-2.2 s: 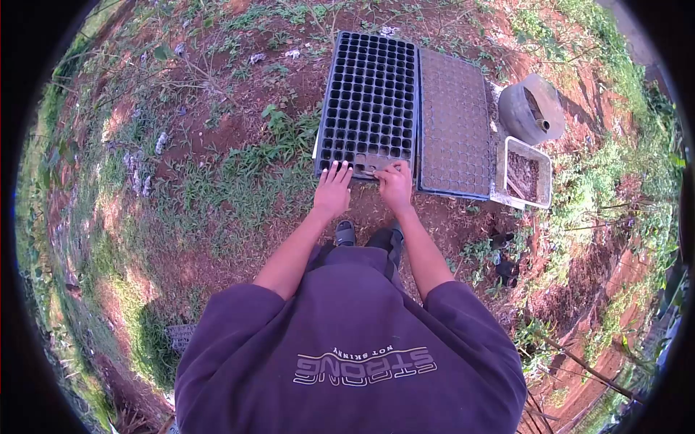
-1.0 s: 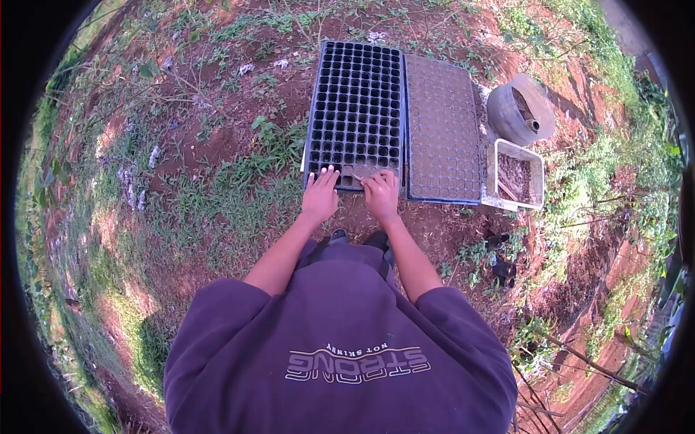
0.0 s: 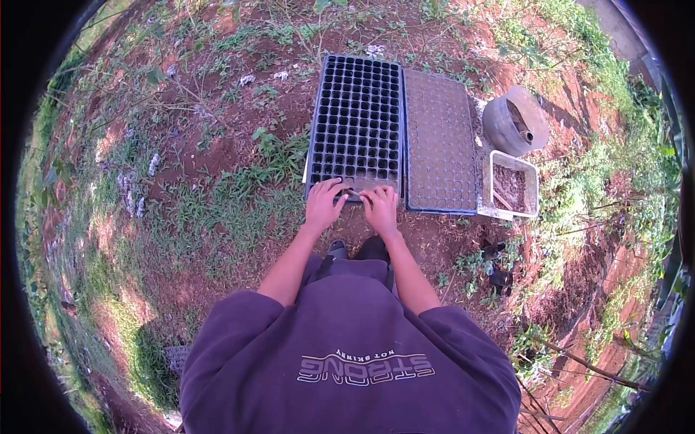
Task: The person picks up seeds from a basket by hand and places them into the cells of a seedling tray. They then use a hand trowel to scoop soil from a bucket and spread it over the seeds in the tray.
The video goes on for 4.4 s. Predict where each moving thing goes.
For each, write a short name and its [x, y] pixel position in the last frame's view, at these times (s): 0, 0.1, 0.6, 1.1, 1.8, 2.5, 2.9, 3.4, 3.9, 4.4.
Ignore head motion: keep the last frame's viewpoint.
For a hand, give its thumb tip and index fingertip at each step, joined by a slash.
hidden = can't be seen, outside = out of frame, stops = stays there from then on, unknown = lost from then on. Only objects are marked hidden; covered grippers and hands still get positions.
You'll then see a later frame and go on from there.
thin wooden stick: [354, 193] [355, 195] [366, 190] [366, 185] [376, 192] [372, 197] [375, 194] stops
right hand: [365, 198]/[365, 193] [365, 200]/[364, 196] [386, 189]/[388, 184] [376, 187]/[370, 185] [372, 193]/[373, 186] [367, 196]/[369, 187] [370, 193]/[372, 184] stops

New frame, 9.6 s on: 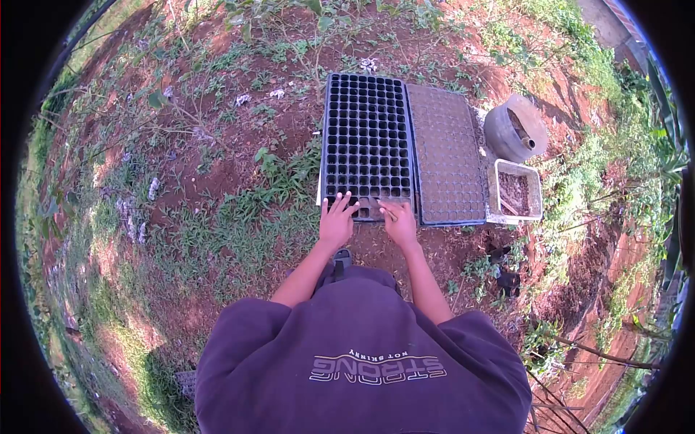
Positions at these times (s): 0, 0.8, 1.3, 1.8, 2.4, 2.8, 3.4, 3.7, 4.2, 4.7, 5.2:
thin wooden stick: [387, 209] [387, 209] [386, 210] [388, 213] [418, 223] [452, 227] [457, 203] [458, 187] [456, 182] [465, 179] [466, 179]
right hand: [382, 210]/[381, 202] [382, 211]/[380, 203] [382, 211]/[380, 203] [384, 214]/[382, 205] [422, 225]/[426, 226] [465, 231]/[466, 231] [477, 210]/[478, 206] [478, 188]/[478, 186] [475, 182]/[475, 179] [483, 178]/[486, 170] [527, 166]/[530, 161]

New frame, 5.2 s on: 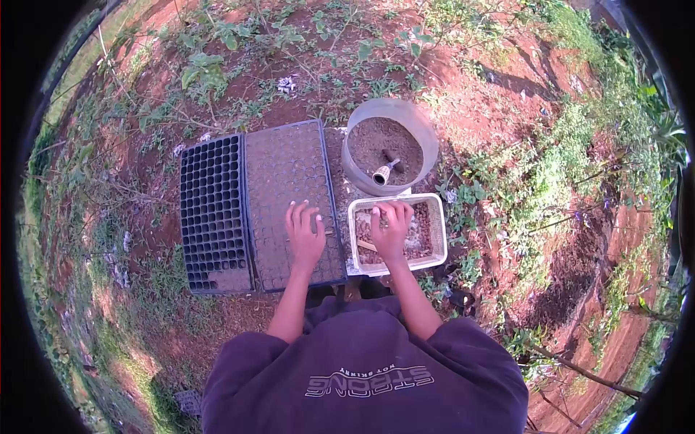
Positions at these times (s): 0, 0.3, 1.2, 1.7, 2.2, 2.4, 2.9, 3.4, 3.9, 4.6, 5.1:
small seed: hidden hidden hidden hidden [385, 223] [381, 222] [314, 251] [245, 293] [226, 282] [218, 263] hidden
left hand: [317, 219]/[315, 210] [357, 211]/[358, 206] [371, 241]/[367, 223] [372, 242]/[368, 227] [371, 237]/[371, 224] [360, 238]/[361, 225] [291, 283]/[288, 273] [231, 326]/[226, 319] [217, 308]/[211, 299] [208, 287]/[205, 270] [205, 285]/[206, 269]
right hand: [377, 213]/[379, 207] [405, 206]/[407, 201] [395, 226]/[390, 214] [387, 228]/[389, 221] [386, 227]/[387, 221] [385, 228]/[383, 219] [320, 256]/[314, 250] [248, 297]/[244, 291] [229, 286]/[226, 280] [220, 267]/[217, 262] [223, 277]/[218, 270]

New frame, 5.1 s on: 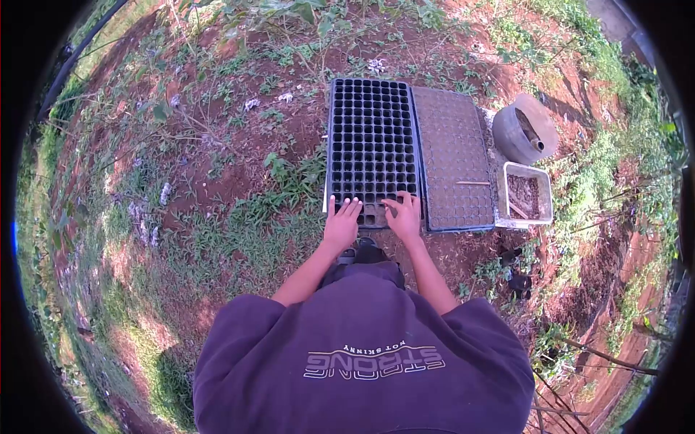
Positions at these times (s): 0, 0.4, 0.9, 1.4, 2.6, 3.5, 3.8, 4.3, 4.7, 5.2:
left hand: [352, 221]/[359, 202] [352, 221]/[359, 203] [352, 221]/[359, 203] [353, 221]/[359, 203] [353, 221]/[359, 202] [355, 220]/[359, 203] [375, 211]/[375, 199] [447, 193]/[448, 185] [458, 186]/[457, 182] [456, 182]/[454, 180]
right hand: [389, 210]/[385, 201] [390, 218]/[386, 203] [387, 223]/[384, 206] [388, 219]/[385, 206] [386, 224]/[384, 207] [397, 223]/[396, 209] [424, 221]/[422, 209] [473, 202]/[475, 192] [475, 188]/[474, 181] [472, 186]/[472, 183]

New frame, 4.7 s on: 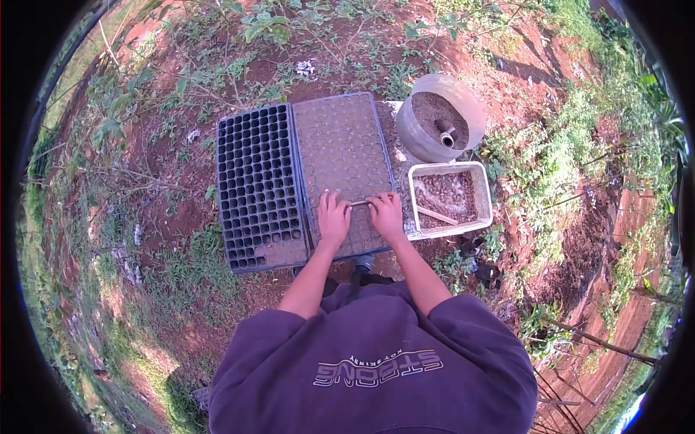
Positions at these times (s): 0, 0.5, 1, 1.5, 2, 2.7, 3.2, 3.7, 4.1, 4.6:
thin wooden stick: [359, 203] [352, 204] [285, 245] [265, 263] [269, 257] [268, 254] [274, 251] [274, 251] [268, 248] [271, 242]
left hand: [349, 209]/[347, 205] [343, 207]/[341, 204] [277, 251]/[273, 247] [259, 268]/[255, 264] [257, 258]/[250, 242] [254, 257]/[253, 243] unknown
right hand: [371, 207]/[369, 199] [363, 207]/[363, 204] [297, 245]/[296, 241] [273, 267]/[270, 262] [279, 259]/[272, 257] [278, 254]/[273, 254] [283, 251]/[278, 250] [284, 250]/[278, 250] [277, 248]/[273, 247] [279, 244]/[276, 242]

